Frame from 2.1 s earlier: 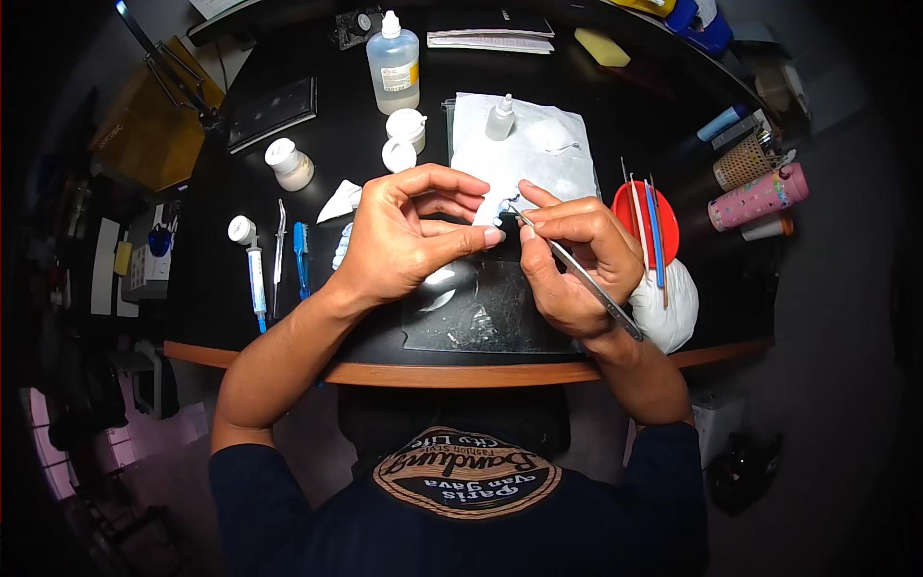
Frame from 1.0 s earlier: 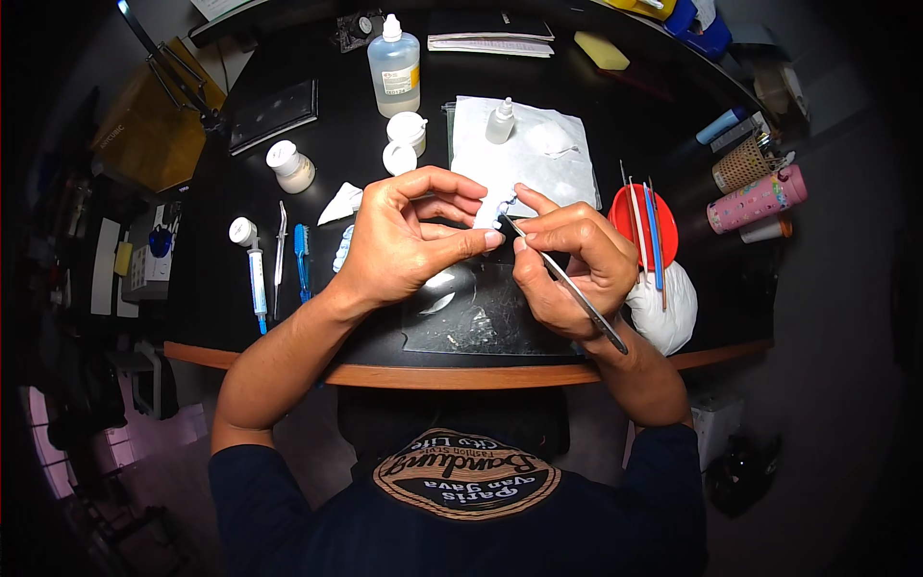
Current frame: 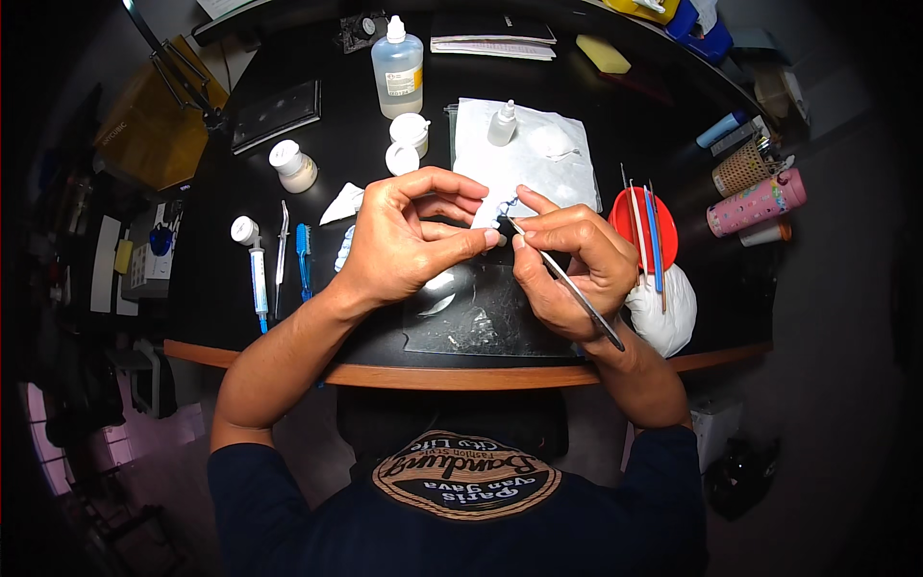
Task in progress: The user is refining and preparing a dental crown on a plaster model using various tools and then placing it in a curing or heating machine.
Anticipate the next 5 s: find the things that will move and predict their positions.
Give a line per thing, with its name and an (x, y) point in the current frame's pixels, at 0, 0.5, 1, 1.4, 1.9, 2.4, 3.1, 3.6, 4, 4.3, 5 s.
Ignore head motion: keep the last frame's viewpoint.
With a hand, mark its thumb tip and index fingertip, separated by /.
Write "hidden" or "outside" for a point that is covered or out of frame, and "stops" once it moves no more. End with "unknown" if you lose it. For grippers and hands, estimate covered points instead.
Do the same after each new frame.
small pale blue plaster dental model: (492, 211) (498, 204) (414, 114) (293, 102) (283, 249) (307, 303) (457, 224) (451, 198) (456, 205) (453, 208) (470, 220)
metal scalpel: (567, 283) (573, 288) (621, 285) (563, 284) (503, 284) (489, 291) (533, 271) (569, 255) (552, 280) (541, 287) (542, 278)
blue toothbrush: (306, 283) (306, 283) (306, 283) (306, 283) (301, 324) (349, 280) (568, 263) (511, 235) (520, 238) (510, 246) (511, 241)
left hand: (493, 235)/(486, 190) (488, 227)/(486, 190) (399, 128)/(407, 89) (288, 101)/(306, 59) (311, 245)/(285, 247) (347, 279)/(334, 284) (468, 250)/(490, 187) (453, 228)/(463, 154) (457, 245)/(468, 167) (452, 239)/(463, 169) (463, 247)/(480, 181)
right hand: (520, 237)/(530, 234) (526, 242)/(534, 239) (578, 200)/(558, 174) (509, 230)/(507, 223) (477, 252)/(491, 246) (465, 261)/(471, 257) (559, 192)/(547, 193) (500, 240)/(510, 235) (510, 245)/(519, 236) (503, 245)/(512, 238) (499, 236)/(511, 228)

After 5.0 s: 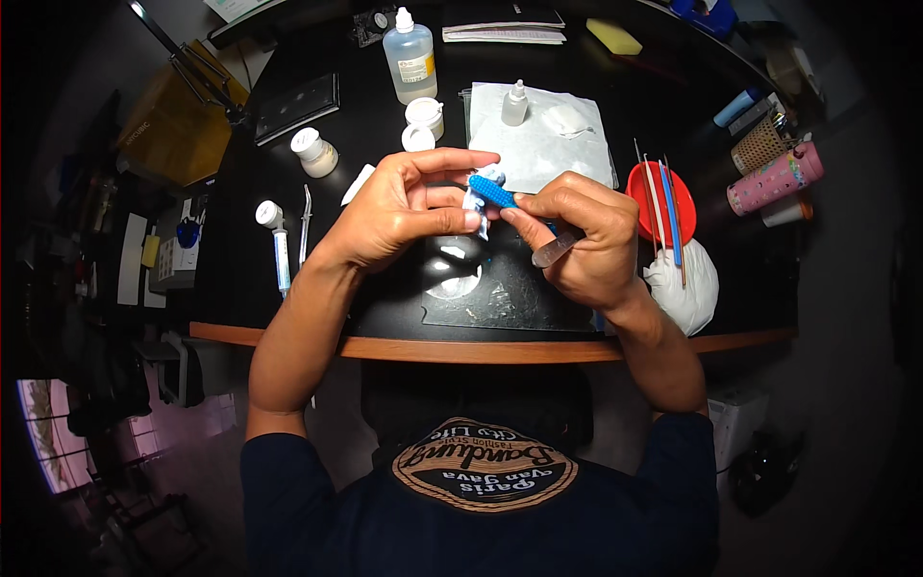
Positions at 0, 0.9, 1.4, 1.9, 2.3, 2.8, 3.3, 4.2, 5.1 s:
small pale blue plaster dental model: (483, 195) (425, 133) (426, 132) (432, 136) (446, 147) (461, 159) (465, 170) (496, 189) (493, 195)
metal scalpel: (555, 248) (532, 259) (499, 274) (526, 251) (571, 235) (568, 210) (554, 224) (576, 241) (574, 239)
blue toothbrush: (516, 205) (501, 225) (496, 266) (515, 272) stops
left hand: (476, 219)/(492, 158) (441, 165)/(428, 97) (453, 164)/(424, 103) (466, 165)/(436, 108) (466, 173)/(445, 116) (476, 185)/(463, 118) (472, 199)/(470, 131) (495, 221)/(494, 160) (497, 223)/(497, 166)
right hand: (511, 208)/(523, 200) (501, 228)/(514, 221) (490, 258)/(498, 248) (477, 234)/(496, 224) (572, 183)/(516, 202) (595, 187)/(532, 181) (506, 203)/(511, 190) (527, 214)/(532, 208) (525, 222)/(534, 210)

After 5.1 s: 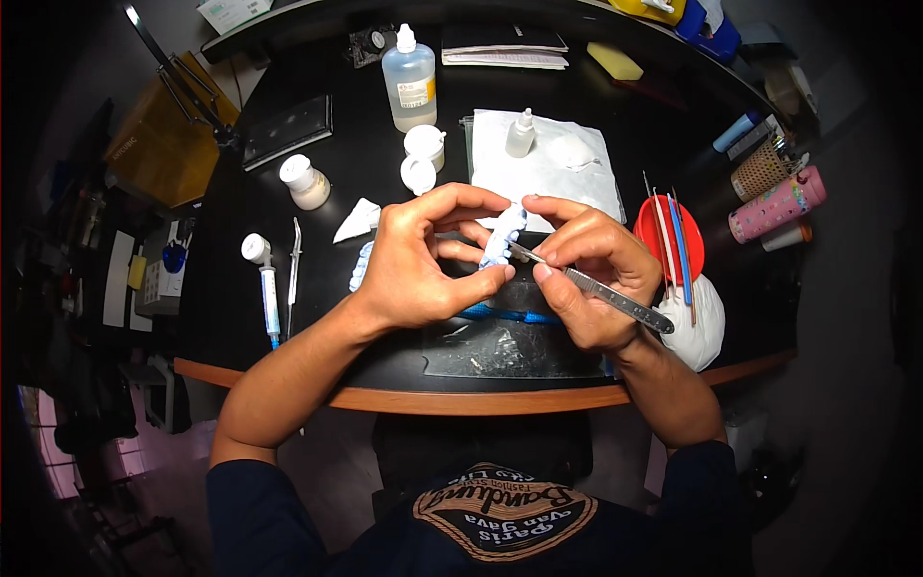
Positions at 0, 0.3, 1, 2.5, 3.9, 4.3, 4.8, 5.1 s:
right hand: (539, 267)/(551, 256) (536, 271)/(548, 264) (544, 269)/(559, 264) (544, 269)/(560, 262) (542, 276)/(556, 273) (547, 269)/(563, 263) (544, 280)/(556, 277) (544, 278)/(554, 274)

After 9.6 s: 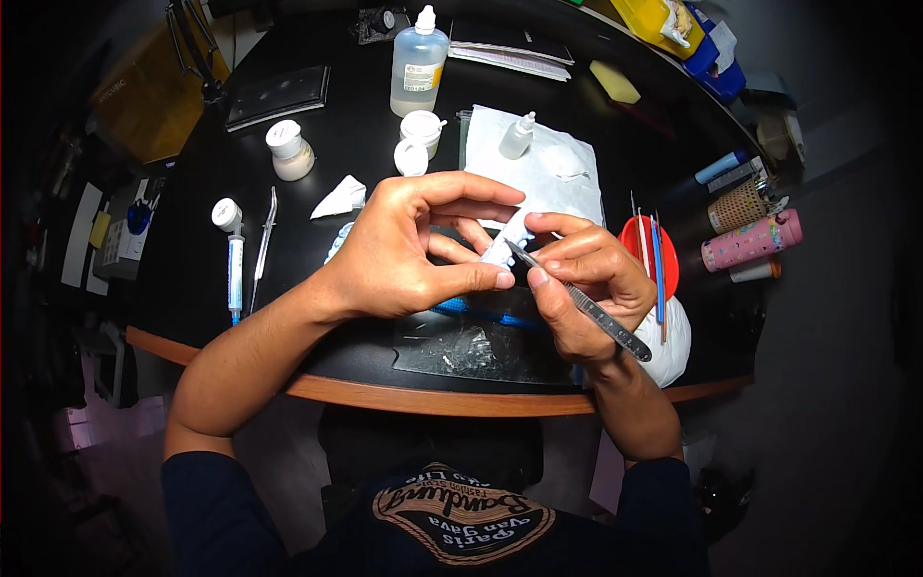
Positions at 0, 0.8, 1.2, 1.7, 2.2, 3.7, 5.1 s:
small pale blue plaster dental model: (508, 239) (505, 242) (502, 244) (503, 245) (479, 233) (462, 206) (464, 206)
metal scalpel: (578, 299) (575, 301) (569, 306) (571, 302) (585, 285) (545, 281) hidden
blue toothbrush: (509, 319) (509, 319) (509, 319) (509, 319) (509, 319) (508, 276) (502, 332)
left hand: (500, 273)/(517, 196) (500, 275)/(514, 202) (498, 275)/(512, 202) (499, 275)/(514, 200) (482, 265)/(509, 200) (462, 242)/(475, 176) (475, 233)/(473, 169)
right hand: (529, 276)/(545, 271) (527, 279)/(539, 273) (528, 275)/(539, 272) (525, 276)/(539, 270) (541, 255)/(556, 248) (512, 285)/(524, 290) (519, 259)/(506, 256)

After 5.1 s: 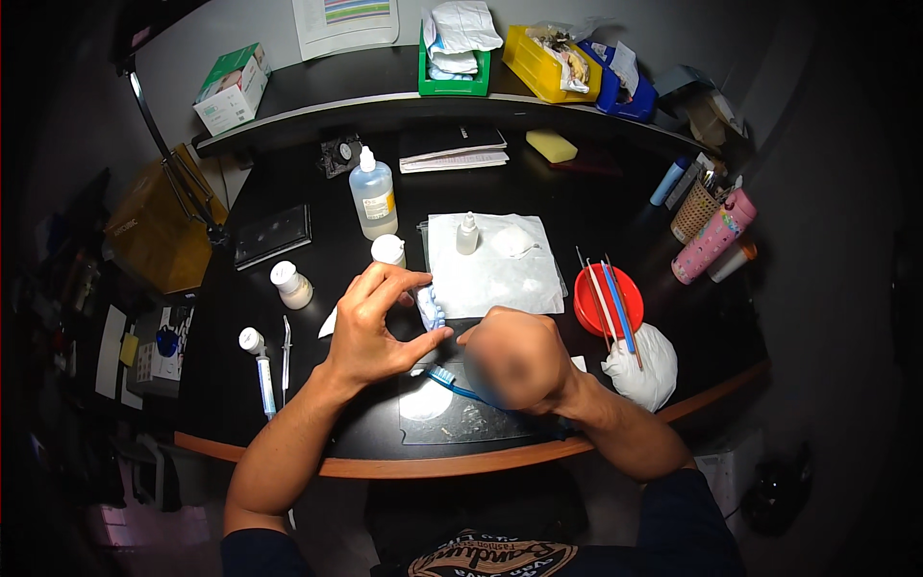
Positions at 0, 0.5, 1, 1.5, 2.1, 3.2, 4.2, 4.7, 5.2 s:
small pale blue plaster dental model: (430, 307) (429, 303) (423, 290) (436, 297) (451, 312) (450, 315) (444, 314) (445, 316) (436, 321)
metal scalpel: hidden (526, 329) (526, 340) (514, 342) (524, 354) (518, 368) (517, 374) stops
left hand: (445, 326)/(428, 276) (454, 329)/(422, 271) (440, 329)/(417, 260) (443, 333)/(429, 261) (434, 331)/(452, 275) (429, 322)/(455, 285) (412, 313)/(452, 288) (414, 320)/(454, 287) (395, 308)/(447, 302)
right hand: (472, 339)/(469, 339) (523, 291)/(490, 318) (487, 317)/(494, 308) (474, 330)/(480, 308) (486, 330)/(490, 318) (484, 338)/(488, 336) stops

